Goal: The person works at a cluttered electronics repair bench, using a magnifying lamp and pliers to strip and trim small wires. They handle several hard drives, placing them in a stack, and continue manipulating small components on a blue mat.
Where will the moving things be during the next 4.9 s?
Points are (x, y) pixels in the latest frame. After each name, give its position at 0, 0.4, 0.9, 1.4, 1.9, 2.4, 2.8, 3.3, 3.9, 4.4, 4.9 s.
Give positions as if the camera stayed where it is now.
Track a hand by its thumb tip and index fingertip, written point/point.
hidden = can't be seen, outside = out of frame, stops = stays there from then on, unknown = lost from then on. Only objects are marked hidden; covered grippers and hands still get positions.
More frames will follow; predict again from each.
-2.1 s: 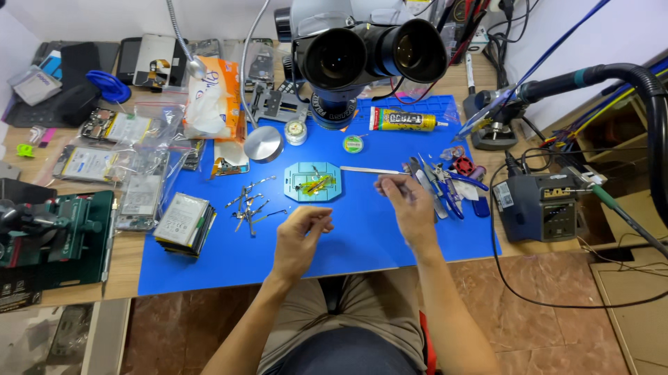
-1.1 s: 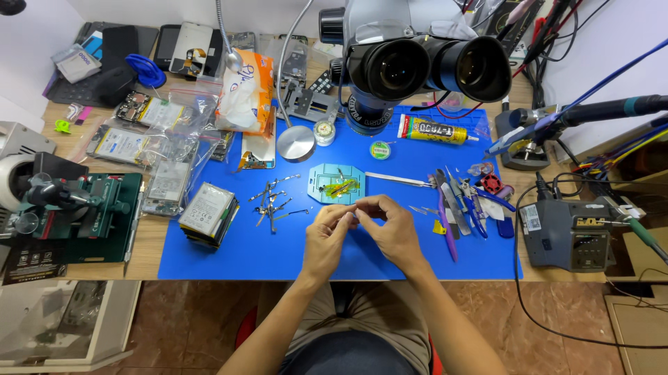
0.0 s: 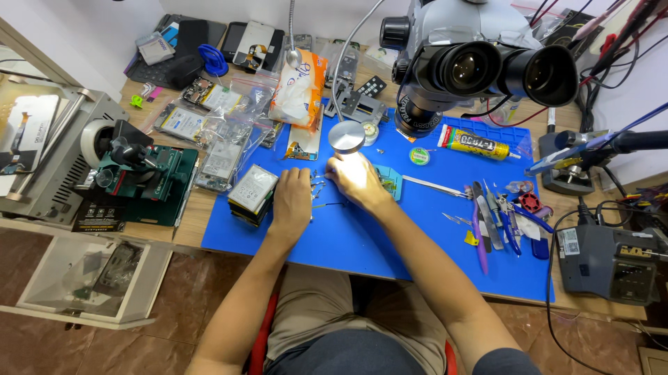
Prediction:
silver and black flex cable: hidden (340, 187) (403, 207) stops
yellow-tipped flex cable: hidden (382, 179) (410, 215) (403, 223) (404, 221) (406, 218) (406, 218) (406, 218) (406, 218) (402, 225) (400, 228)
thin black flex cable: (334, 204) (334, 204) (334, 204) (336, 206) (383, 215) (412, 225) hidden hidden hidden hidden hidden
long black flex cable: hidden hidden hidden hidden hidden hidden (328, 213) (362, 220) (410, 222) (412, 219) (406, 225)
left hand: (302, 185)/(305, 176) (339, 203)/(343, 192) (386, 225)/(387, 212) (335, 208)/(334, 205) (385, 211)/(386, 209) (321, 204)/(315, 205) (306, 217)/(299, 218) (347, 212)/(346, 206) (382, 228)/(384, 208) (394, 238)/(399, 221) (327, 207)/(318, 199)
right hand: (327, 176)/(331, 169) (388, 193)/(387, 190) (408, 220)/(409, 217) (406, 225)/(401, 221) (390, 225)/(392, 209) (416, 222)/(416, 224) (420, 217)/(415, 221) (367, 229)/(363, 221) (420, 234)/(418, 233) (416, 232)/(414, 229) (431, 227)/(424, 224)

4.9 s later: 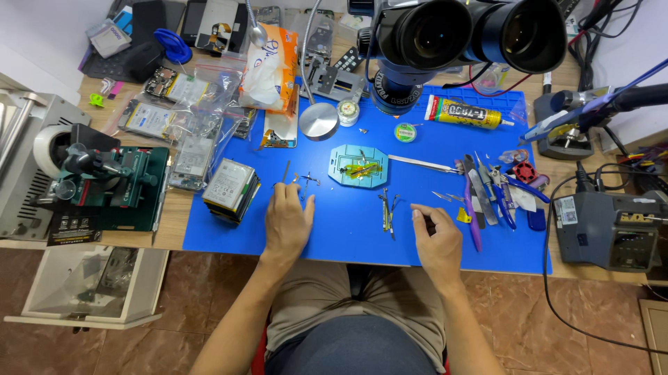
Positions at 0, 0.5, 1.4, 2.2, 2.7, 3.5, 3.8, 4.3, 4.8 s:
branched flex cable: (308, 181) (297, 199) (353, 208) (392, 221) hidden hidden hidden hidden hidden
bent black flex cable: hidden hidden (299, 203) (299, 203) (299, 203) (352, 209) (355, 213) (350, 208) (375, 211)
left hand: (310, 197)/(300, 191) (287, 196)/(286, 194) (352, 214)/(351, 199) (357, 212)/(358, 192) (279, 200)/(281, 196) (353, 211)/(354, 211) (356, 210)/(355, 211) (351, 206)/(350, 208) (349, 204)/(338, 190)
right hand: (419, 210)/(412, 207) (416, 210)/(409, 207) (358, 217)/(356, 218) (385, 228)/(387, 227) (406, 214)/(403, 212) (359, 220)/(355, 225) (358, 224)/(361, 238) (354, 229)/(357, 237) (377, 231)/(379, 232)

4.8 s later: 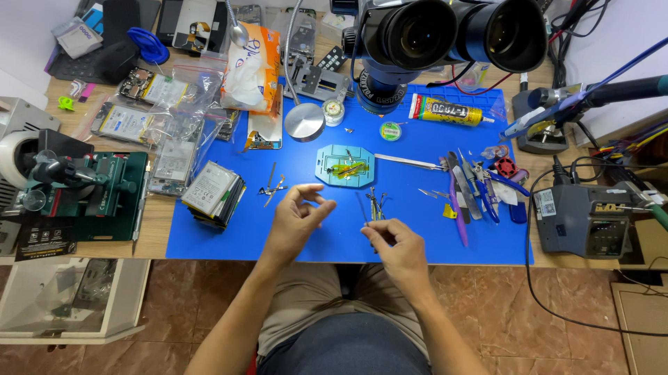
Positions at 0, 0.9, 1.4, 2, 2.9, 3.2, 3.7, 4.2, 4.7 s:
bent black flex cable: (362, 210) (385, 215) hidden hidden hidden hidden hidden hidden hidden
dark flex cable with silver contacts: (271, 190) (274, 190) (275, 190) (349, 226) (347, 212) (348, 215) (378, 220) hidden hidden
gold and silver flex cable: (273, 191) (273, 191) (273, 191) (273, 191) (273, 191) (273, 191) (273, 191) (275, 185) (324, 212)
left hand: (336, 204)/(325, 191) (276, 198)/(270, 194) (276, 190)/(273, 190) (346, 230)/(348, 224) (342, 206)/(342, 209) (332, 197)/(336, 202) (259, 183)/(262, 180) (276, 191)/(269, 187) (326, 210)/(328, 204)
right hand: (364, 230)/(366, 231) (396, 218)/(393, 213) (398, 217)/(395, 215) (356, 233)/(352, 225) (362, 226)/(362, 226) (361, 231)/(365, 235) (379, 228)/(383, 234) (394, 222)/(394, 229) (379, 222)/(378, 218)

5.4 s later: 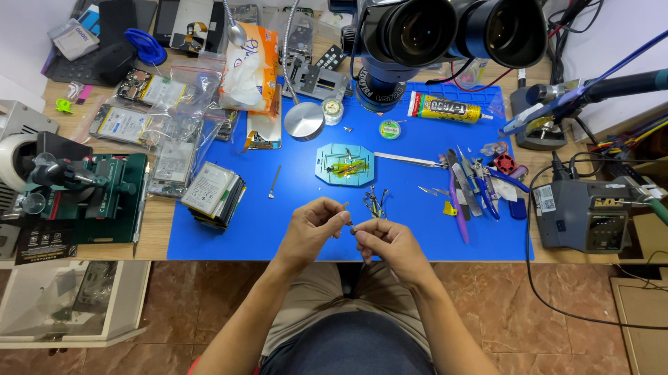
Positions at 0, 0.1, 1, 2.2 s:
flat gray flex strip: (274, 181) (274, 181) (277, 180) (356, 217)
left hand: (349, 214)/(348, 215) (353, 216)/(353, 218) (273, 193)/(274, 183) (349, 213)/(348, 209)
right hand: (358, 232)/(355, 233) (362, 233)/(359, 237) (397, 213)/(396, 209) (368, 221)/(365, 218)

